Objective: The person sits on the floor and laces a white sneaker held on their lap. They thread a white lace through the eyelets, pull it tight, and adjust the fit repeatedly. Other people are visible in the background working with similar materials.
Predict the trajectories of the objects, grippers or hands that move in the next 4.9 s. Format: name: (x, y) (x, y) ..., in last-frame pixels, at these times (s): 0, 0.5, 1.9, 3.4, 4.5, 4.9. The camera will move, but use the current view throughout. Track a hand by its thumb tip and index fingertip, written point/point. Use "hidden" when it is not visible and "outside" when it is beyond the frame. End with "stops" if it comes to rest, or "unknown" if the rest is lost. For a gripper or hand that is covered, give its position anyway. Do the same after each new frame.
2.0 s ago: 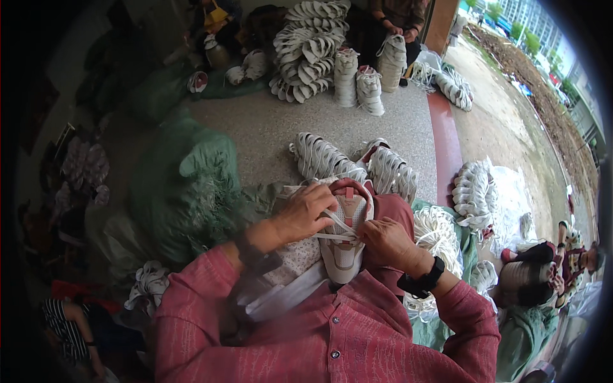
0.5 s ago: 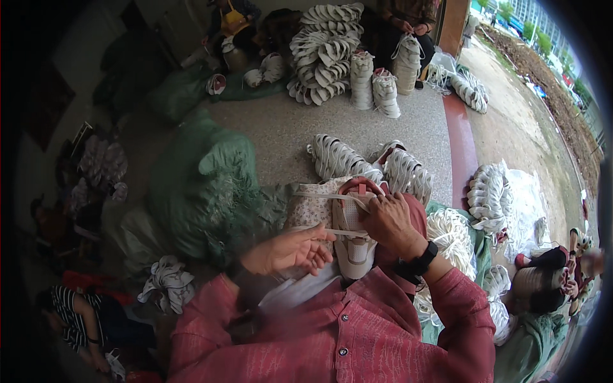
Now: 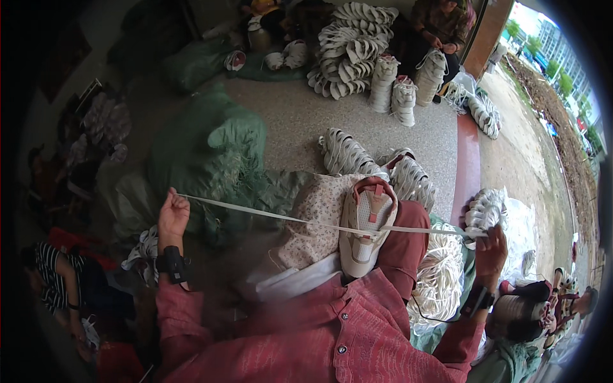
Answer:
white shoelace: (362, 232) (357, 232) (352, 237) (380, 229) (372, 225) (366, 225)
left hand: (170, 191)/(173, 186) (202, 175)/(212, 178) (349, 228)/(363, 214) (354, 245)/(360, 237) (335, 201)/(335, 216) (245, 192)/(245, 198)
right hand: (500, 231)/(495, 227) (448, 263)/(447, 266) (376, 223)/(374, 217) (542, 219)/(544, 223) (548, 245)/(548, 232) (513, 233)/(511, 229)

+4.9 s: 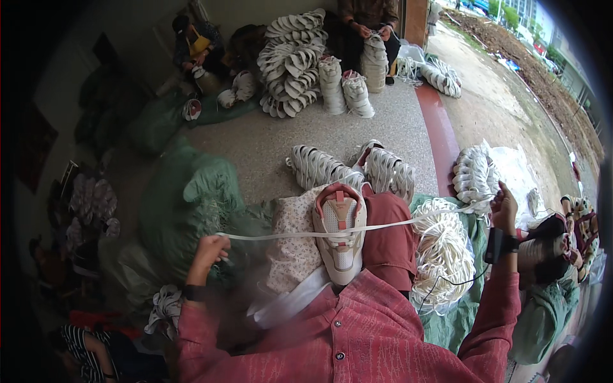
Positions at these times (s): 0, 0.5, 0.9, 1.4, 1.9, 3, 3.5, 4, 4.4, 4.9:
white shoelace: (341, 232) (351, 232) (351, 237) (353, 238) (352, 238) (342, 231) (343, 231) (340, 230) (337, 230) (334, 230)
left hand: (225, 235)/(227, 241) (352, 226)/(353, 222) (353, 229)/(354, 226) (354, 231)/(356, 227) (355, 229)/(354, 224) (324, 238)/(312, 237) (328, 225)/(323, 212) (311, 208)/(306, 201) (139, 345)/outside outside
right hand: (500, 184)/(497, 181) (368, 233)/(368, 235) (367, 235)/(365, 235) (368, 234)/(361, 214) (367, 230)/(367, 217) (364, 234)/(364, 239) (367, 238)/(369, 240) (363, 235)/(362, 241) (362, 232)/(359, 224) (362, 238)/(354, 227)

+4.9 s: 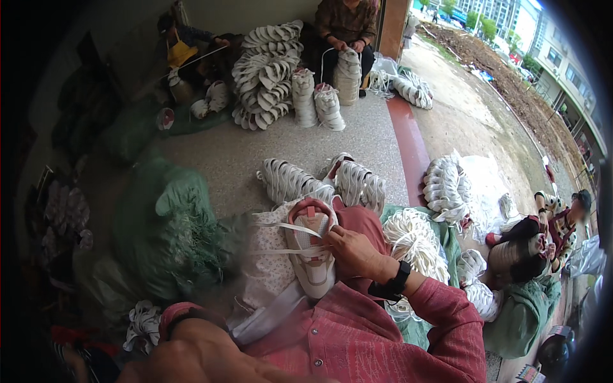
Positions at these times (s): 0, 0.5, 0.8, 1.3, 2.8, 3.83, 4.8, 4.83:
white shoelace: (306, 244) (308, 245) (307, 243) (303, 229) (316, 244) (313, 249) stops
right hand: (334, 251)/(326, 241) (335, 252)/(327, 239) (336, 259)/(321, 239) (337, 254)/(320, 237) (329, 238)/(326, 233) (433, 250)/(440, 254) (328, 245)/(327, 207) (328, 246)/(327, 208)

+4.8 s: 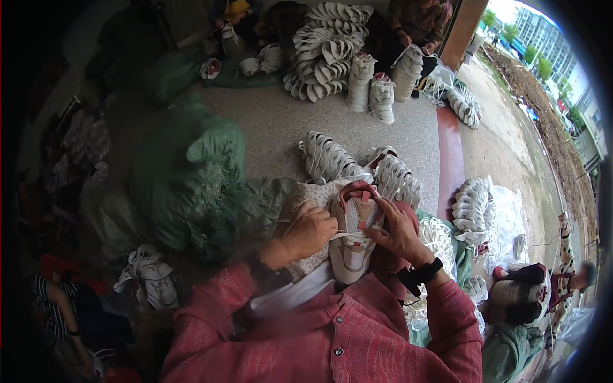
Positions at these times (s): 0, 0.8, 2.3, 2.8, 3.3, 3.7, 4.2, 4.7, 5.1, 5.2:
white and pink sneaker: (352, 233) (353, 232) (353, 238) (351, 237) (356, 232) (356, 233) (358, 233) (359, 233) (363, 243) (363, 243)
white shoelace: (349, 236) (354, 235) (347, 236) (346, 236) (361, 232) (363, 229) (361, 228) (365, 226) (416, 240) (413, 253)
left hand: (335, 231)/(332, 230) (341, 228)/(338, 229) (338, 227)/(337, 223) (338, 229)/(335, 224) (343, 235)/(340, 225) (349, 239)/(342, 230) (341, 246)/(338, 235) (350, 234)/(361, 216) (401, 254)/(404, 239) (395, 269)/(393, 261)
right hand: (369, 234)/(377, 196) (368, 234)/(379, 198) (348, 228)/(348, 225) (347, 228)/(347, 227) (450, 163)/(444, 163) (427, 167)/(413, 166) (491, 187)/(489, 181) (515, 204)/(513, 196) (549, 196)/(541, 180) (538, 196)/(529, 182)

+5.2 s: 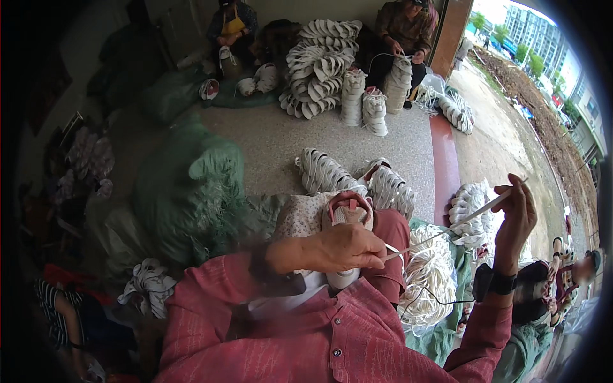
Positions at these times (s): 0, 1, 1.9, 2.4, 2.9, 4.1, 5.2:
white shoelace: (397, 253) (348, 232) (329, 242) (329, 242) (336, 237) (347, 240) (349, 244)
left hand: (380, 268)/(378, 262) (135, 256)/(138, 273) outside outside (222, 309)/(276, 308) (333, 229)/(334, 230) (348, 231)/(353, 201)
right hand: (521, 187)/(511, 176) (507, 238)/(500, 251) (345, 240)/(339, 228) (346, 244)/(338, 228) (342, 234)/(346, 223) (369, 242)/(368, 239) (375, 238)/(372, 230)

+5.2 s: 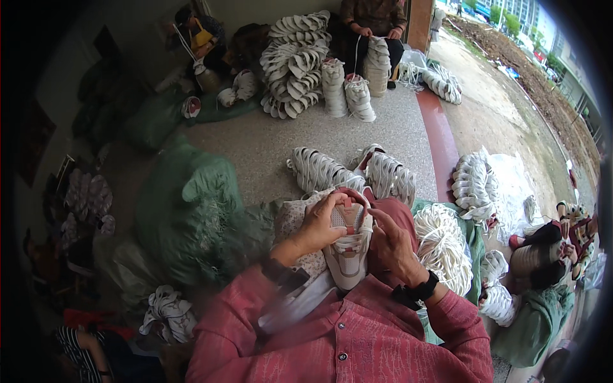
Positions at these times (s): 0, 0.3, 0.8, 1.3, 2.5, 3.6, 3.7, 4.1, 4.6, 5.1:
left hand: (348, 229)/(347, 197) (343, 227)/(348, 201) (348, 235)/(356, 210) (352, 229)/(352, 208) (350, 236)/(351, 212) (347, 238)/(350, 213) (347, 237)/(350, 214) (345, 238)/(349, 213) (341, 239)/(339, 227) (341, 237)/(338, 228)
right hand: (376, 232)/(372, 225) (365, 236)/(361, 227) (363, 237)/(367, 227) (360, 230)/(361, 228) (368, 242)/(366, 236) (363, 238)/(357, 233) (364, 238)/(358, 233) (359, 231)/(359, 228) stops

